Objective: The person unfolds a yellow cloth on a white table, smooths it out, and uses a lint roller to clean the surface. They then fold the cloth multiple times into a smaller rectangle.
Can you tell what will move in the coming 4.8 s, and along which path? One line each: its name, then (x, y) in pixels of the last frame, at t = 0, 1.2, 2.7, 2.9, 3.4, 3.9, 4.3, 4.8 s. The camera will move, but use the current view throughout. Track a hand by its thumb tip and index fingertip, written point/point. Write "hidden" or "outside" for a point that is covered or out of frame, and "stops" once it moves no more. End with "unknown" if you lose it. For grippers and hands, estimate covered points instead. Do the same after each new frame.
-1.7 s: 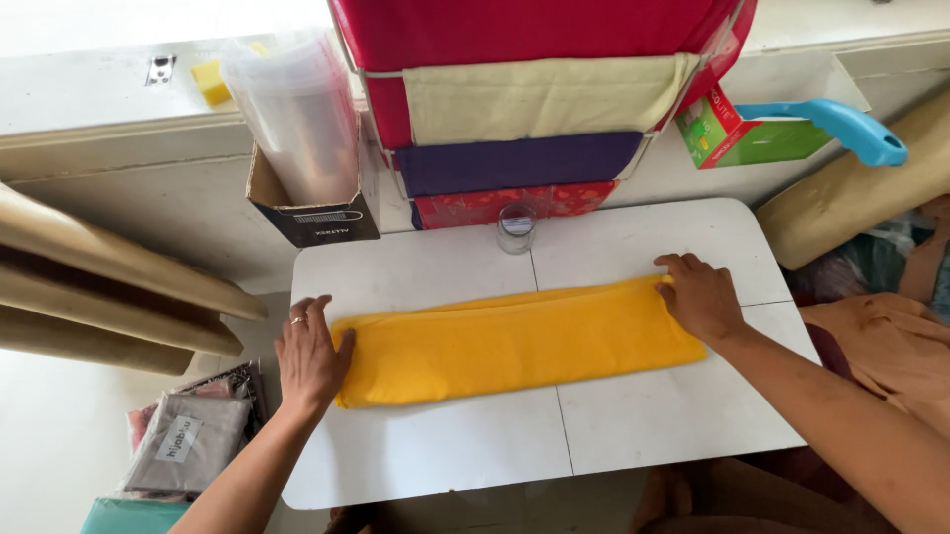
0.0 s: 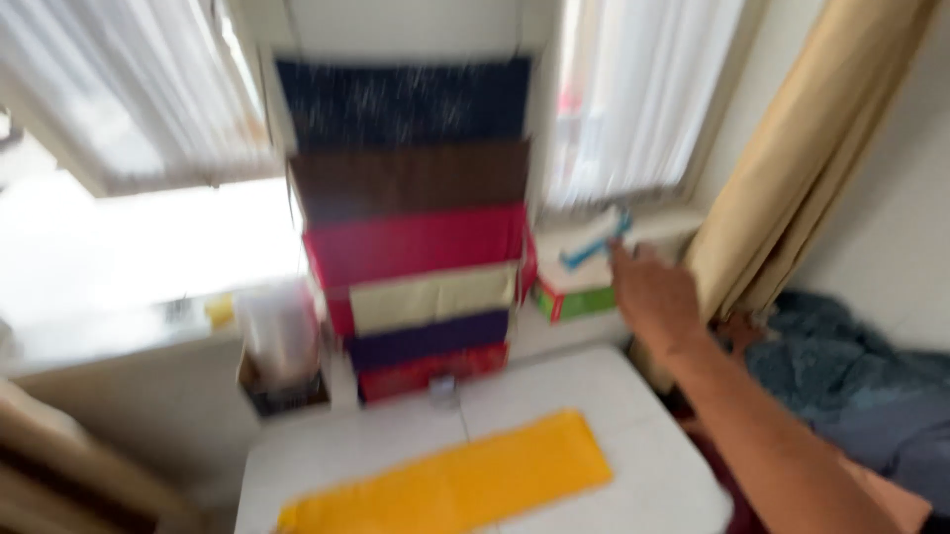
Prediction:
lint roller with blue handle: (600, 255) (562, 426) (325, 524) (371, 503) (540, 434) (515, 461) (600, 437) (501, 483)
left hand: (272, 532)/(302, 517) outside/(320, 518) outside outside outside/(297, 531) outside/(295, 516) stops
right hand: (608, 269)/(604, 245) (581, 422)/(567, 414) (348, 516)/(327, 511) (387, 493)/(371, 489) (556, 426)/(540, 422) (534, 448)/(517, 443) (616, 430)/(600, 424) (518, 473)/(508, 473)

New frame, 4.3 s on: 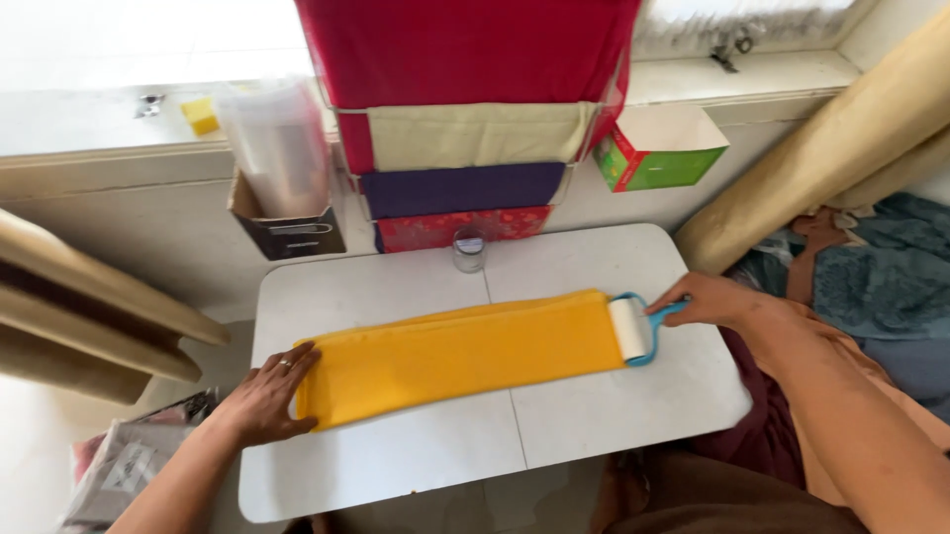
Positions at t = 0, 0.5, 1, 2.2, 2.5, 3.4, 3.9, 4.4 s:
lint roller with blue handle: (641, 326) (530, 355) (370, 385) (606, 319) (641, 310) (557, 344) (364, 384) (364, 363)
left hand: (314, 423)/(317, 352) (309, 425)/(314, 355) (297, 426)/(300, 358) (310, 423)/(319, 365) (315, 409)/(321, 362) (305, 382)/(304, 348) (266, 391)/(277, 358) (254, 394)/(272, 357)
right hand: (663, 323)/(645, 313) (552, 350)/(539, 347) (391, 383)/(377, 378) (628, 315)/(609, 305) (656, 308)/(637, 298) (580, 341)/(566, 333) (382, 383)/(364, 378) (374, 361)/(368, 357)

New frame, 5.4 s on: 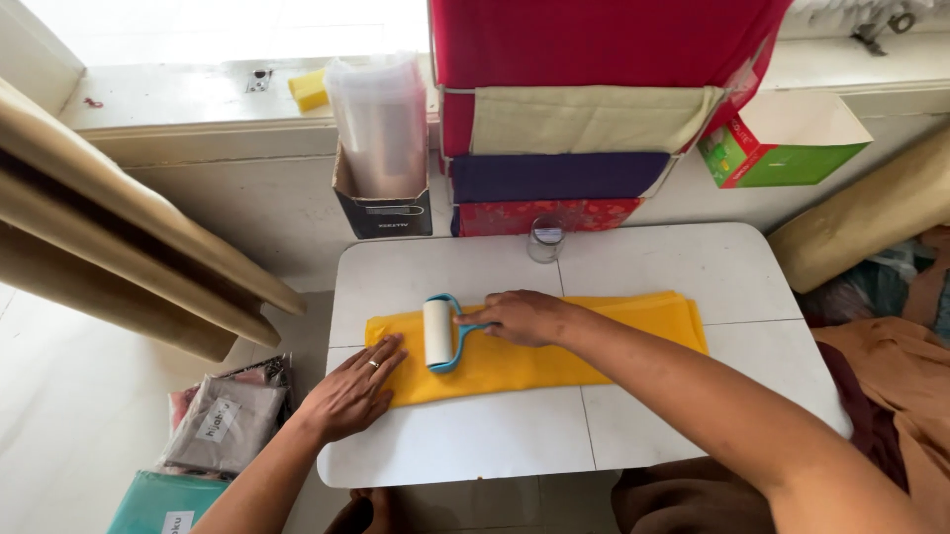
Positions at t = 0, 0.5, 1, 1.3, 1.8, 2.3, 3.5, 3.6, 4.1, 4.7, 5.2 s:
yellow cloth: (537, 356) (537, 356) (537, 356) (537, 356) (537, 356) (552, 342) (576, 354) (558, 348) (539, 351) (542, 355) (528, 353)
lint roller with blue handle: (448, 331) (668, 307) (752, 200) (816, 117) (815, 134) stops
left hand: (388, 393)/(406, 351) (390, 390)/(400, 350) (397, 344)/(405, 313) (405, 287)/(419, 255) (376, 338)/(390, 302) (429, 361)/(451, 314) (528, 308)/(561, 311) (476, 316)/(527, 318) (490, 336)/(481, 329) (488, 343)/(484, 321) (514, 398)/(483, 317)
right hand: (489, 328)/(460, 322) (691, 306)/(665, 294) (814, 227)/(785, 185) (851, 148)/(846, 101) (760, 204)/(793, 190) (686, 320)/(705, 323) (600, 301)/(604, 277) (540, 324)/(544, 305) (542, 294)/(546, 284) (577, 319)/(576, 298) (562, 340)/(565, 297)

